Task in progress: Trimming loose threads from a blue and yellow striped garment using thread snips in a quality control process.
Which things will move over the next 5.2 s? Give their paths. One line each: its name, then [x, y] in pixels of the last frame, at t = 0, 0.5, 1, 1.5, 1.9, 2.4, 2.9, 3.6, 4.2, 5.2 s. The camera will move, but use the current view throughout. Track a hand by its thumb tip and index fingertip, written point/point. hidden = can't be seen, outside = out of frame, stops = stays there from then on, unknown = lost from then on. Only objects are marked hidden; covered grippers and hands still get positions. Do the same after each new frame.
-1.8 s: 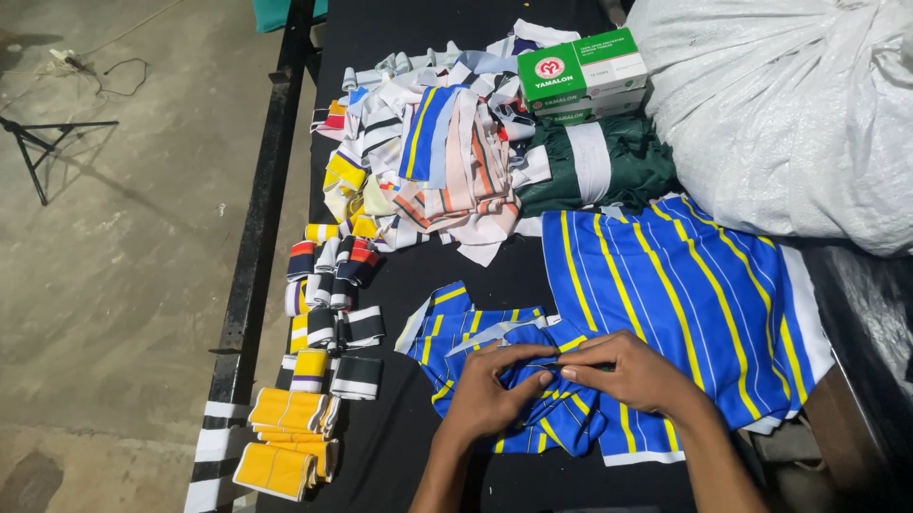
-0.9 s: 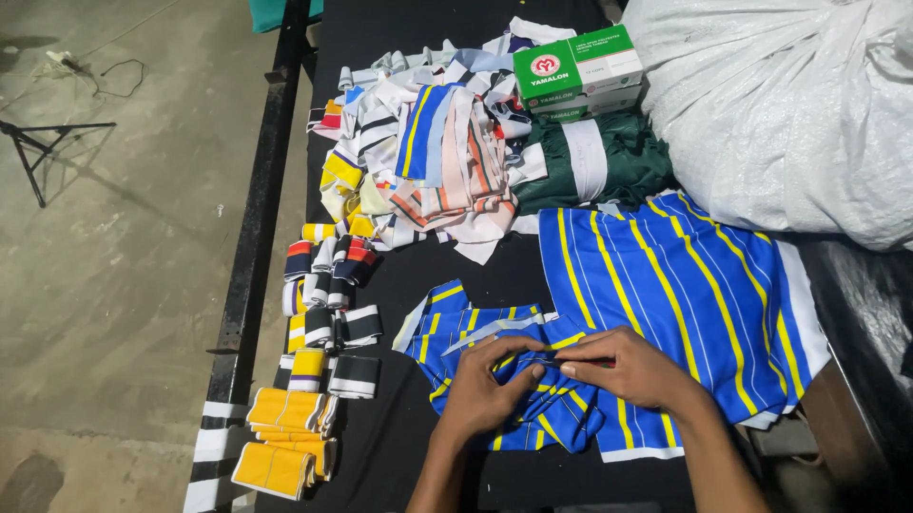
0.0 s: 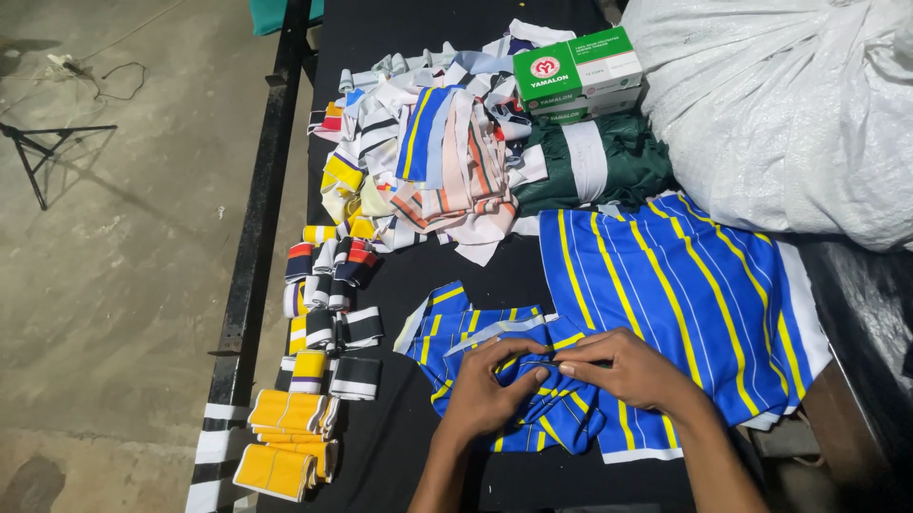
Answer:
left hand: [546, 370]/[546, 349] [543, 368]/[547, 350] [547, 370]/[549, 349] [533, 374]/[549, 352] [537, 374]/[551, 353] [536, 374]/[551, 353] [536, 376]/[551, 352] [536, 377]/[553, 353] [541, 381]/[556, 356] [527, 373]/[535, 343]
right hand: [562, 371]/[549, 359] [562, 371]/[550, 356] [561, 371]/[549, 358] [563, 373]/[552, 360] [558, 377]/[547, 372] [558, 375]/[546, 370] [557, 378]/[547, 366] [561, 378]/[548, 368] [555, 380]/[554, 387] [555, 368]/[553, 357]

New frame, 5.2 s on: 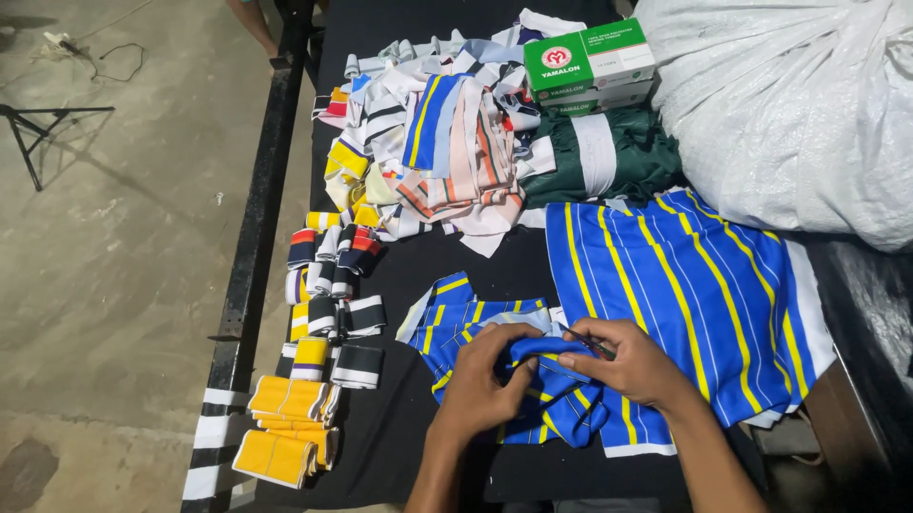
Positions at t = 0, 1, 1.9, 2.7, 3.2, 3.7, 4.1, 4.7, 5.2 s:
black thread snips: [589, 342] [606, 324] [605, 320] [631, 312] [586, 348] stops
left hand: [531, 364]/[540, 334] [532, 345]/[546, 319] [544, 351]/[550, 341] [532, 347]/[544, 331] [535, 341]/[538, 325] [538, 343]/[542, 324] stops
right hand: [559, 360]/[556, 349] [577, 337]/[573, 334] [581, 334]/[580, 335] [610, 313]/[595, 302] [571, 358]/[549, 344] [566, 352]/[550, 337] stops

